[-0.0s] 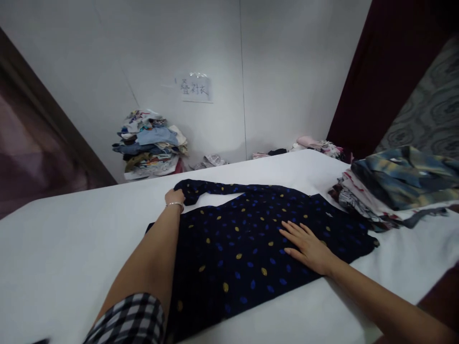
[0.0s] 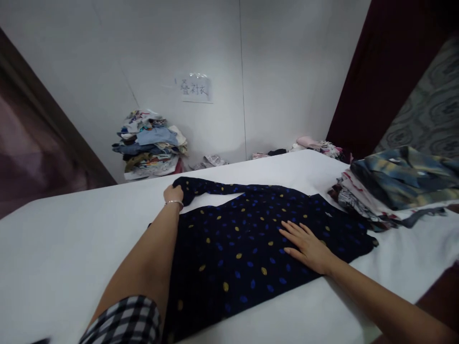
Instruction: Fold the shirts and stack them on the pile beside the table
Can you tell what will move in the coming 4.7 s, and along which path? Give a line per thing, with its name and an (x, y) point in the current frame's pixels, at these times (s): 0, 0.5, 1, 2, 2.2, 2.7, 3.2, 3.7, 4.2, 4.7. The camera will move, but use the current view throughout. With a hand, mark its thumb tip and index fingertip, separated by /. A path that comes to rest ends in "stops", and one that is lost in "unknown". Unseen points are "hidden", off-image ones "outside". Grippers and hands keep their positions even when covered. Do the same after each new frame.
navy shirt with blue and yellow dots: (251, 247) (241, 258) (252, 243) (249, 245) (250, 247) (249, 257) (250, 254) (253, 255) (242, 253) (241, 254)
left hand: (181, 182)/(183, 185) (175, 128)/(190, 123) (221, 262)/(239, 250) (194, 220)/(199, 205) (191, 219)/(197, 213) (190, 263)/(197, 261) (181, 270)/(166, 275) (198, 226)/(227, 231) (187, 252)/(198, 256) unknown
right hand: (286, 250)/(278, 231) (286, 250)/(279, 230) (258, 254)/(251, 221) (347, 107)/(349, 78) (378, 92)/(373, 57) unknown

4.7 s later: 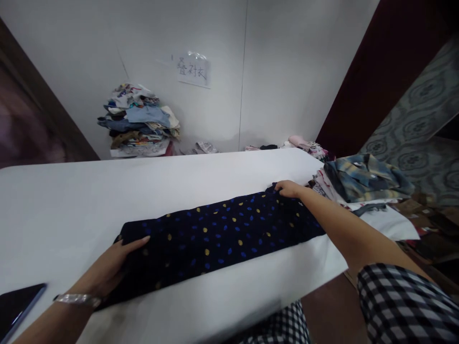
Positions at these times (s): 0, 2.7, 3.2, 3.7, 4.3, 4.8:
navy shirt with blue and yellow dots: (222, 235) (219, 234) (218, 234) (217, 236) (255, 226) (255, 228)
right hand: (282, 194)/(274, 194) (262, 201)/(265, 191) (283, 189)/(280, 185) (284, 188)/(287, 189) (227, 237)/(225, 222) (212, 247)/(211, 227)

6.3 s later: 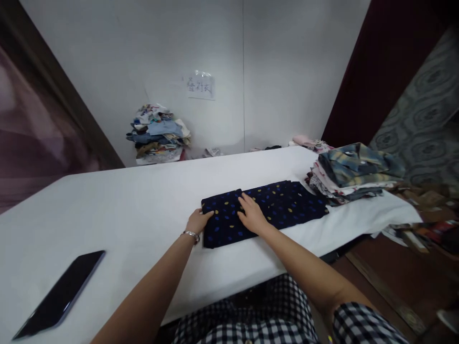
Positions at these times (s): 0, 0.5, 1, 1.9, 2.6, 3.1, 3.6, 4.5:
navy shirt with blue and yellow dots: (264, 210) (245, 215) (243, 219) (269, 212) (264, 212) (264, 212) (256, 214) (258, 214)
left hand: (214, 211)/(207, 209) (189, 217)/(186, 209) (186, 223)/(182, 217) (233, 191)/(228, 186) (232, 210)/(226, 207) (234, 205)/(222, 200) (229, 203)/(220, 192) (253, 194)/(251, 190)
right hand: (240, 215)/(239, 200) (224, 237)/(220, 222) (251, 212)/(252, 202) (270, 201)/(261, 204) (260, 205)/(256, 194) (268, 210)/(270, 195) (268, 228)/(269, 209) (266, 217)/(275, 217)

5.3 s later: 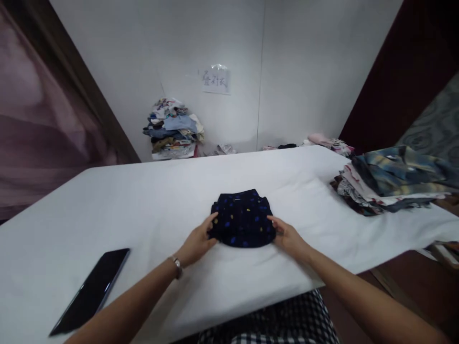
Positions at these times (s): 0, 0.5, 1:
left hand: (215, 234)/(218, 209) (219, 213)/(213, 210) (220, 225)/(216, 220)
right hand: (271, 230)/(268, 213) (266, 210)/(272, 200) (266, 222)/(268, 209)

